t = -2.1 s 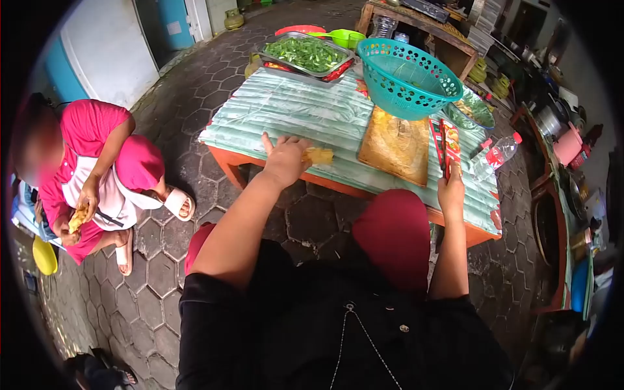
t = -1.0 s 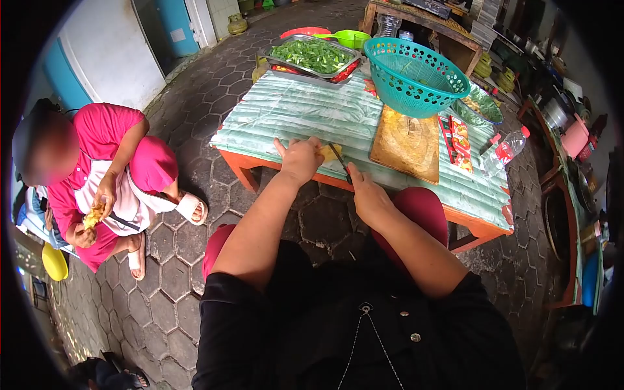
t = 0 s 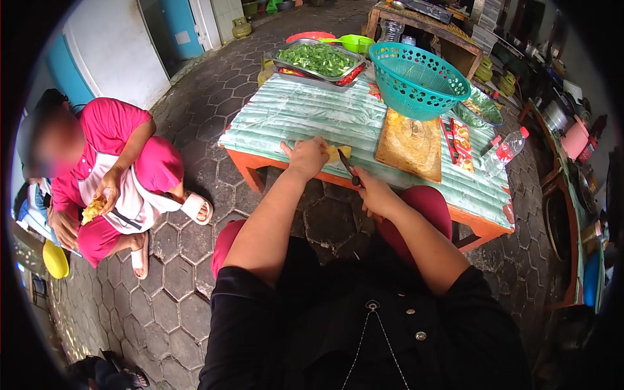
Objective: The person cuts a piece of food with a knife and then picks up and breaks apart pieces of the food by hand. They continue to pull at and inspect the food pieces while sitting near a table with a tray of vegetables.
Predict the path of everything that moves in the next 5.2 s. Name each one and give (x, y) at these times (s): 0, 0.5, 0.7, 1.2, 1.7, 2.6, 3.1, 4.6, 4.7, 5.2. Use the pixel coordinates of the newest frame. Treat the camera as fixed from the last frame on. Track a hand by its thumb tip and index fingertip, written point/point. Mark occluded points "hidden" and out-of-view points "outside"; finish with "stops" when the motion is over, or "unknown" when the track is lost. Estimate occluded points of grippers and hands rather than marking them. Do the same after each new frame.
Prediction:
knife with red and black handle: (349, 169) (347, 170) (349, 170) (350, 171) (351, 172) (448, 168) stops
round yellow food piece: (345, 151) (345, 151) (345, 151) (345, 151) (345, 151) (345, 151) (345, 151) (345, 152) (346, 148) (337, 139)
left hand: (325, 157)/(324, 149) (327, 157)/(325, 148) (325, 154)/(323, 146) (332, 161)/(326, 146) (330, 162)/(323, 148) (323, 161)/(314, 140) (323, 155)/(313, 136) (320, 172)/(318, 150) (320, 171)/(318, 149) (330, 145)/(326, 136)
right hand: (362, 194)/(357, 169) (365, 191)/(356, 167) (366, 193)/(358, 169) (364, 195)/(356, 167) (370, 197)/(361, 172) (454, 179)/(460, 163) (422, 154)/(425, 136) (352, 161)/(347, 150) (353, 157)/(349, 146) (343, 146)/(334, 136)

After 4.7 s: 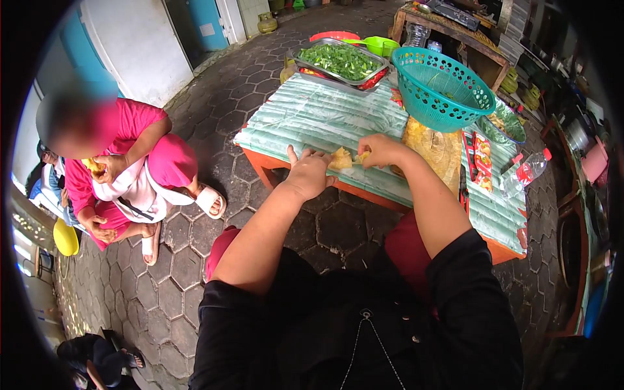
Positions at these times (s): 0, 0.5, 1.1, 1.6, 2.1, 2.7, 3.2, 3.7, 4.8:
round yellow food piece: (362, 157) (352, 149) (354, 146) (360, 135) (348, 137) (336, 151) (341, 137) (339, 132) (361, 259)
small yellow food morsel: hidden hidden (344, 150) (341, 144) (423, 262) hidden hidden hidden hidden
left hand: (333, 180)/(332, 157) (344, 155)/(341, 145) (341, 149)/(338, 148) (339, 143)/(340, 140) (396, 252)/(397, 230) outside (349, 249)/(399, 212) (326, 128)/(330, 124) (301, 177)/(306, 175)
right hand: (368, 168)/(365, 156) (357, 158)/(349, 146) (358, 154)/(353, 143) (360, 142)/(359, 133) (354, 137)/(352, 129) (341, 150)/(337, 140) (348, 137)/(342, 132) (346, 129)/(336, 120) (391, 283)/(317, 242)

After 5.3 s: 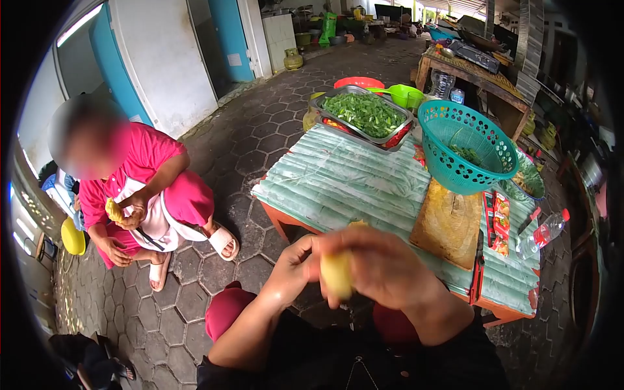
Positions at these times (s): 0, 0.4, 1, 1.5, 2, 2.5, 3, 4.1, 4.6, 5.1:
round yellow food piece: (337, 274) (344, 199) (323, 227) (320, 233) (319, 238) (318, 242) (320, 242) (368, 361) (332, 246) (315, 242)
left hand: (328, 254)/(337, 249) (318, 243)/(323, 234) (307, 233)/(320, 232) (304, 233)/(322, 238) (313, 239)/(321, 237) (310, 243)/(314, 237) (302, 239)/(313, 239) (317, 240)/(331, 242) (307, 242)/(322, 242) (297, 234)/(314, 238)
right hand: (359, 264)/(323, 254) (358, 189)/(338, 195) (328, 229)/(316, 216) (322, 238)/(315, 222) (319, 252)/(314, 230) (317, 257)/(313, 229) (317, 255)/(319, 235) (338, 369)/(379, 353) (335, 262)/(331, 231) (317, 253)/(308, 221)

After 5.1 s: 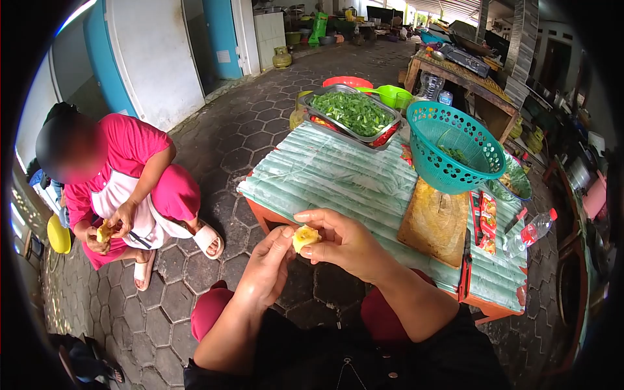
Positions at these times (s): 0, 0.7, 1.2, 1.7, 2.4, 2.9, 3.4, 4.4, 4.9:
round yellow food piece: (305, 238) (306, 242) (306, 241) (300, 240) (296, 257) (302, 251) (317, 231) (284, 248) (293, 251)
left hand: (286, 230)/(303, 235) (297, 234)/(307, 238) (295, 236)/(305, 236) (295, 242)/(299, 235) (282, 256)/(279, 254) (274, 252)/(280, 251) (274, 247)/(297, 260) (270, 255)/(283, 247) (288, 259)/(290, 248)
right hand: (307, 250)/(298, 217) (307, 252)/(301, 218) (309, 253)/(308, 232) (307, 259)/(300, 224) (301, 260)/(297, 234) (302, 258)/(299, 238) (323, 237)/(316, 218) (297, 258)/(290, 223) (297, 258)/(293, 234)

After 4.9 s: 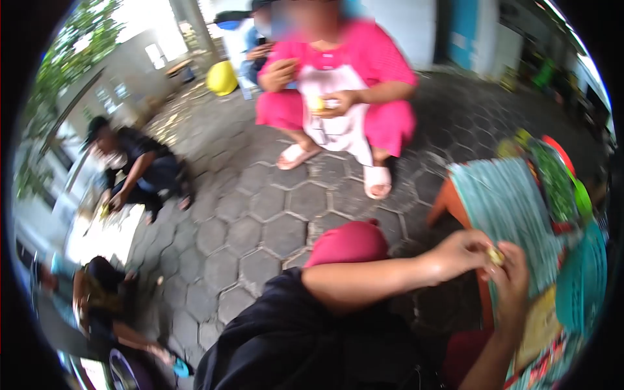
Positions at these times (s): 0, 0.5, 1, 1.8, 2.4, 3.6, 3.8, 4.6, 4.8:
round yellow food piece: (495, 256) (491, 260) (491, 255) (509, 256) (549, 273) hidden outside (541, 334) (521, 329)
left hand: (490, 259)/(494, 253) (491, 254)/(490, 251) (489, 237)/(491, 235) (507, 244)/(506, 250) (505, 224)/(508, 239) (511, 256)/(509, 264) (514, 258)/(511, 265) (522, 262)/(516, 264) (506, 269)/(507, 262)
right hand: (494, 264)/(501, 244) (492, 266)/(500, 246) (486, 267)/(498, 247) (502, 264)/(513, 251) (563, 286)/(550, 248) unknown

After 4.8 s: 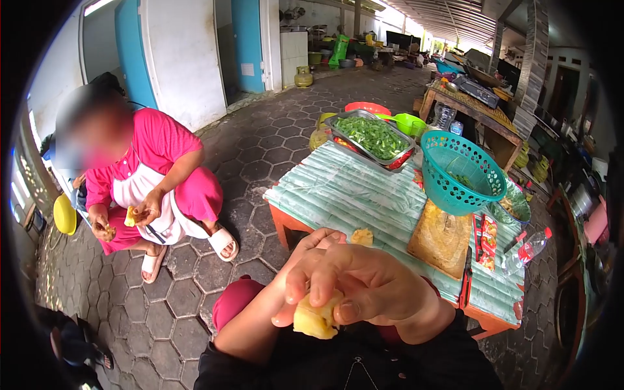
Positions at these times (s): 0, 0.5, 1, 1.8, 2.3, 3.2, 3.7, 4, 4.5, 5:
round yellow food piece: (317, 316) (351, 360) (392, 377) hidden hidden hidden hidden (380, 334) (346, 240) (331, 242)
left hand: (339, 249)/(341, 240) (337, 236)/(346, 240) (341, 237)/(349, 241) (340, 237)/(347, 241) (341, 239)/(348, 242) (343, 241)/(350, 244) (343, 240)/(349, 243) (341, 240)/(347, 243) (327, 237)/(330, 233) (316, 229)/(323, 228)
right hand: (345, 322)/(313, 300) (372, 378)/(336, 346) outside outside outside outside outside/(419, 386) (405, 378)/(366, 343) (356, 241)/(334, 228) (339, 246)/(327, 240)

